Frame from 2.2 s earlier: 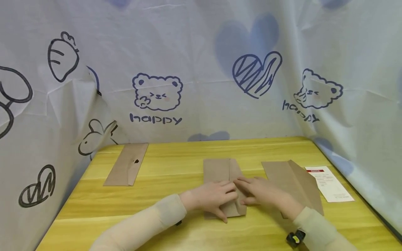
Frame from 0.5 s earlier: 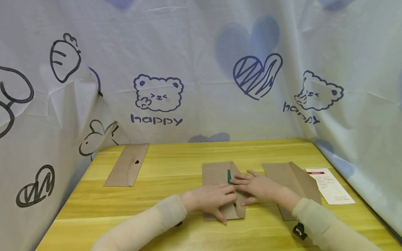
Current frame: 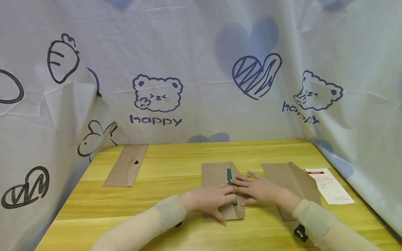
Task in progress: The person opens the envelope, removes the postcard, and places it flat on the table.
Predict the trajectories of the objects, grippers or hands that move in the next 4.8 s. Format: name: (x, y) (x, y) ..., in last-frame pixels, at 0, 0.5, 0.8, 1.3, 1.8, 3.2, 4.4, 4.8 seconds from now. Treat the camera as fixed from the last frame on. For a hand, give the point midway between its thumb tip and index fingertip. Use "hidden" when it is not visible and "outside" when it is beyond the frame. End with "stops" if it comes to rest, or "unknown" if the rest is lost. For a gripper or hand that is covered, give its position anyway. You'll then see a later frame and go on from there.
dark green postcard: (231, 185) (236, 186) (237, 186) (238, 184) (238, 184) (248, 184) (263, 189) (259, 189)
right hand: (232, 192) (238, 190) (241, 189) (237, 176) (236, 173) (249, 172) (265, 178) (260, 174)

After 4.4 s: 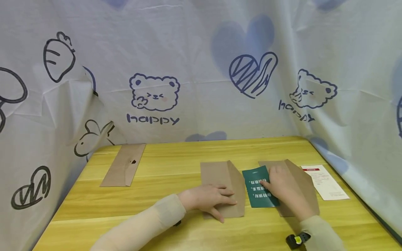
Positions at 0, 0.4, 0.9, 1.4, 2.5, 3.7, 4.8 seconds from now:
brown paper envelope: (222, 188) (220, 188) (217, 188) (215, 187) stops
dark green postcard: (260, 186) (256, 187) (253, 186) stops
right hand: (262, 176) (257, 172) (255, 174) (250, 175) (244, 175) (199, 171) (134, 185)

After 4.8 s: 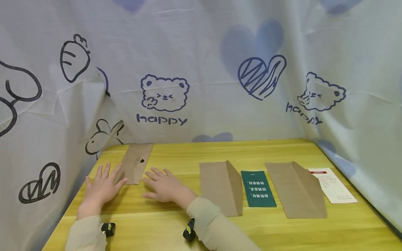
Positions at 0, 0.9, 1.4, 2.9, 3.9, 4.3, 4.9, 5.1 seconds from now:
brown paper envelope: (133, 164) (135, 168) (136, 174) (134, 190) (133, 191) (133, 191) (136, 191) (137, 190)
left hand: (128, 168) (129, 172) (134, 181) (132, 198) (131, 198) unknown
right hand: (143, 183) (140, 191) (142, 198) (132, 212) (134, 210) (139, 207) (148, 203) (150, 200)

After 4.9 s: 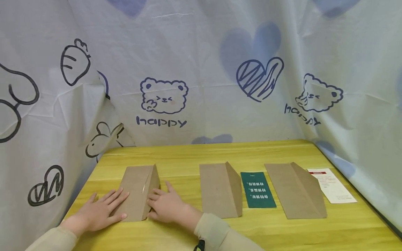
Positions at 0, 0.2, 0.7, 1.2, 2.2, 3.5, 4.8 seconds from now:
left hand: (131, 200) (131, 200) (131, 200) (132, 200) (145, 208) (143, 210) (142, 209)
right hand: (148, 204) (150, 201) (152, 190) (153, 187) unknown

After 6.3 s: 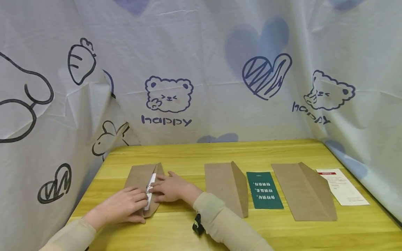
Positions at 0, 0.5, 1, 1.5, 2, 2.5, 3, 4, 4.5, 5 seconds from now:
white postcard with dark text: (150, 191) (154, 188) (156, 187) (157, 187) (157, 186) (157, 186) (159, 186) (171, 184) (177, 184) (181, 187)
right hand: (153, 192) (158, 189) (164, 188) (164, 185) (162, 172) (163, 172) (166, 171) (178, 169) (183, 169) (187, 171)

